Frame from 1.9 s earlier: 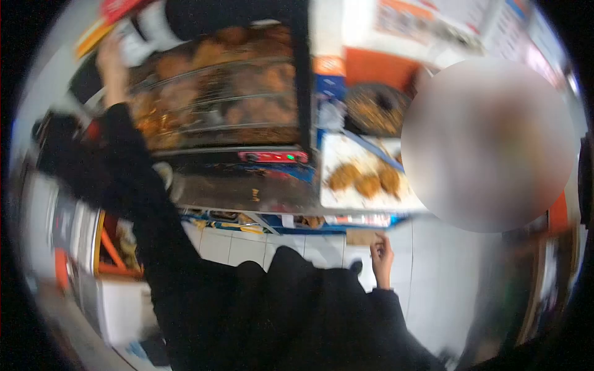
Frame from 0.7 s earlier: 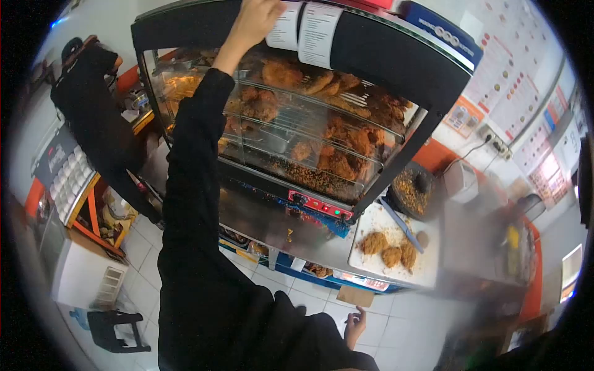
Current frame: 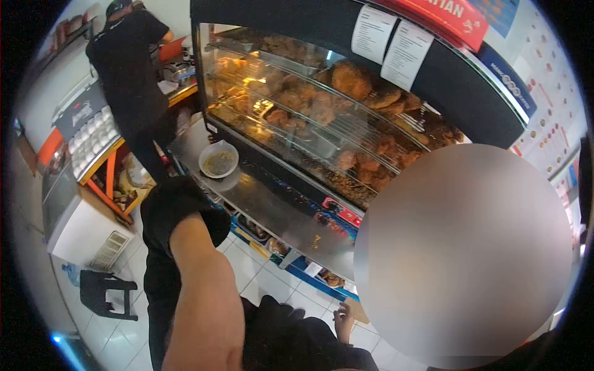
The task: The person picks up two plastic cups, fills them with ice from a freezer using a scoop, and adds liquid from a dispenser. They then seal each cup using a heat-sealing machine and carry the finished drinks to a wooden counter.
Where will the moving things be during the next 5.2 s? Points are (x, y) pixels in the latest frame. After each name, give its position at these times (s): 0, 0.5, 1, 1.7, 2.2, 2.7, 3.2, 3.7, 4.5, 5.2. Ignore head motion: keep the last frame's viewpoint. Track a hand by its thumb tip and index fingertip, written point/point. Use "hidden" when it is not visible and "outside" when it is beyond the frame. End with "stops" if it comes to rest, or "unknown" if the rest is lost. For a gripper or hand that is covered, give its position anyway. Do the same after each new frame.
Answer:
left hand: (150, 369)/outside (287, 301)/(294, 292) outside unknown
right hand: (335, 309)/(341, 302) (326, 317)/(331, 311) outside outside unknown

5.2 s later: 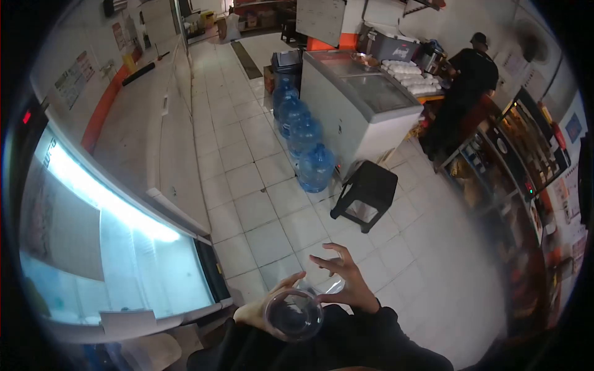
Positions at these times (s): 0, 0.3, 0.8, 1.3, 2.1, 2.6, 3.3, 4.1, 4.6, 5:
clear plastic cup: (293, 314) (245, 197) (248, 88) (275, 47) (302, 31) (323, 34) (382, 51) (384, 55) (389, 65) (390, 78)
clear plastic cup: (326, 283) (275, 185) (268, 119) (286, 51) (294, 37) (311, 41) (381, 60) (381, 60) (378, 69) (376, 67)
sliding glass freezer lid: (342, 64) (342, 64) (342, 64) (342, 64) (342, 64) (342, 64) (342, 63) (351, 71) (366, 84) (373, 91)
left hand: (293, 322)/(304, 289) (254, 198)/(256, 180) (239, 106)/(259, 95) (276, 52)/(279, 52) (297, 33)/(309, 41) (306, 42)/(309, 47) (331, 51)/(332, 48) (337, 53)/(337, 53) (350, 62)/(350, 62) (357, 67)/(357, 67)
right hand: (315, 298)/(315, 257) (262, 189)/(278, 160) (258, 117)/(267, 112) (290, 47)/(285, 48) (292, 33)/(297, 35) (318, 38)/(321, 40) (386, 56)/(386, 57) (389, 57)/(388, 59) (396, 66)/(397, 69) (396, 73)/(403, 86)

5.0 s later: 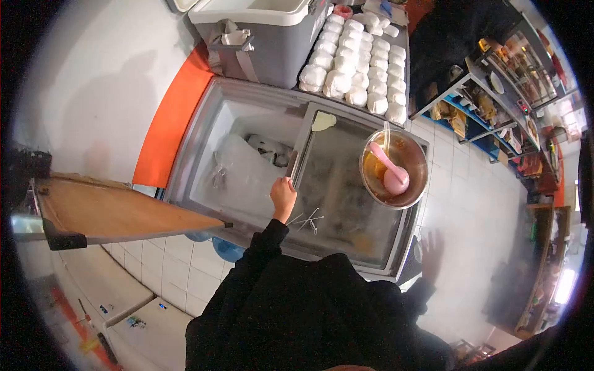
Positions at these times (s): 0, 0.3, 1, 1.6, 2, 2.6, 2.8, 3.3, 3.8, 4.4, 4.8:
clear plastic cup: (422, 250) (409, 245) (352, 184) (333, 157) stops
clear plastic cup: (393, 266) (381, 251) (350, 215) (305, 195) (310, 188) stops
sliding glass freezer lid: (348, 190) (349, 191) (349, 170) stops
left hand: (290, 179)/(288, 179) (293, 181)/(291, 178) (331, 235)/(328, 219) (318, 201)/(293, 183) (306, 209)/(283, 186) (231, 189)/(225, 185) (232, 188)/(227, 185) (226, 195)/(217, 188) (222, 194)/(214, 192) (224, 204)/(221, 199) (232, 203)/(229, 204)
right hand: (439, 249)/(441, 230) (423, 244)/(426, 217) (352, 233)/(347, 200) (316, 198)/(319, 163) (324, 204)/(324, 172) (304, 271)/(306, 268) (304, 270)/(306, 269) (181, 117)/(183, 114) (209, 166)/(210, 165) (215, 166)/(216, 161) (221, 164)/(223, 164)

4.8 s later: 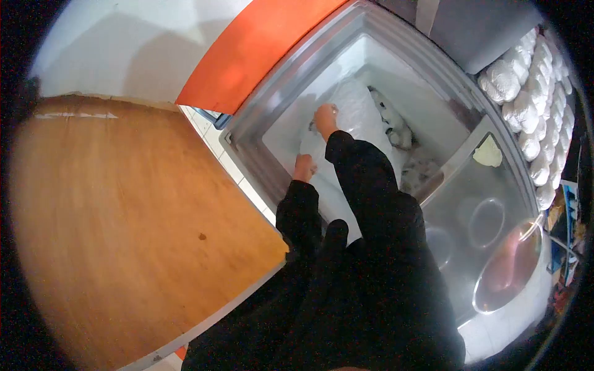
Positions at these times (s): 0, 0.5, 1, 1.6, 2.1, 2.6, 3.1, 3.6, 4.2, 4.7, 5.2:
clear plastic cup: (436, 249) (436, 249) (436, 249) (436, 249) (436, 249) (436, 249) (410, 250) (382, 251) (411, 280) (412, 292) (404, 287)
metal ice scoop: (315, 127) (314, 126) (315, 128) (310, 130) (309, 127) (307, 123) (313, 115) (407, 202) (459, 275) (421, 312) (436, 349)
left hand: (315, 165)/(311, 164) (316, 159)/(315, 160) (312, 154)/(308, 151) (306, 141)/(303, 144) (311, 146)/(301, 141) (297, 141)/(283, 142) (340, 227)/(329, 202) (365, 284)/(359, 248) (392, 291)/(393, 290) (394, 303)/(398, 303) (401, 300)/(401, 272)
right hand: (325, 110)/(327, 112) (315, 111)/(320, 109) (315, 117)/(318, 116) (318, 118)/(321, 116) (315, 114)/(319, 111) (318, 112)/(326, 109) (334, 107)/(345, 106) (456, 206)/(454, 200) (478, 292)/(480, 285) (441, 317)/(445, 316) (446, 364)/(447, 367)

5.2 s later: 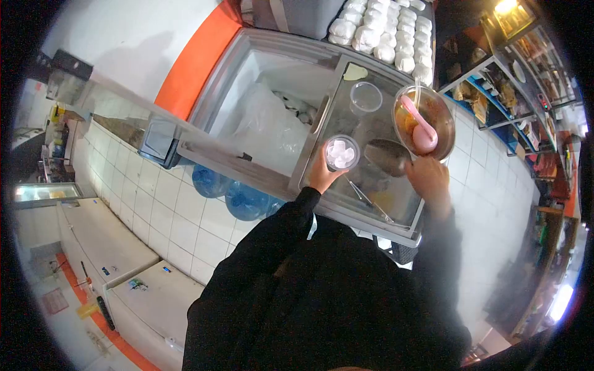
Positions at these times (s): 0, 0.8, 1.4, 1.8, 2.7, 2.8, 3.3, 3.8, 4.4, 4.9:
clear plastic cup: (341, 154) (362, 141) stops
metal ice scoop: (388, 158) (278, 118) (244, 110) (242, 117) (239, 130) (238, 126) (238, 127) (235, 130) (229, 112) (266, 71)
left hand: (347, 166)/(327, 139) (246, 129)/(229, 121) (259, 135)/(252, 135) (235, 136)/(234, 135) (237, 140)/(240, 136) (236, 139)/(239, 136) (234, 138)/(237, 130) (237, 144)/(242, 136) (243, 138)/(239, 128) (279, 130)/(275, 119)
right hand: (408, 161)/(417, 170) (297, 126)/(298, 122) (247, 104)/(250, 104) (237, 116)/(235, 120) (237, 123)/(238, 118) (238, 121)/(238, 115) (239, 121)/(240, 113) (234, 124)/(235, 117) (237, 102)/(246, 101) (288, 63)/(293, 64)

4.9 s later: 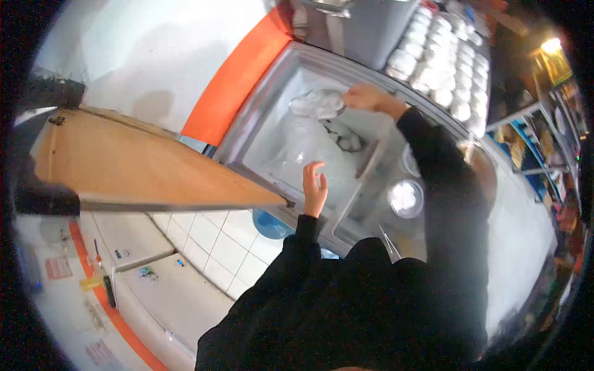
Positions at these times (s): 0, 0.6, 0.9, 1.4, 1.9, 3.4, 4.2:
metal ice scoop: (318, 104) (432, 165) (423, 164) (362, 116) hidden (279, 153) (275, 152)
left hand: (323, 174)/(321, 161) (409, 180)/(416, 142) (412, 180)/(418, 148) (304, 166)/(281, 152) (287, 167)/(287, 159) (278, 164)/(283, 157) (278, 167)/(281, 163)
right hand: (343, 100)/(348, 100) (459, 161)/(463, 161) (443, 162)/(445, 161) (382, 113)/(392, 109) (275, 128)/(278, 128) (278, 144)/(278, 138) (276, 141)/(277, 135)

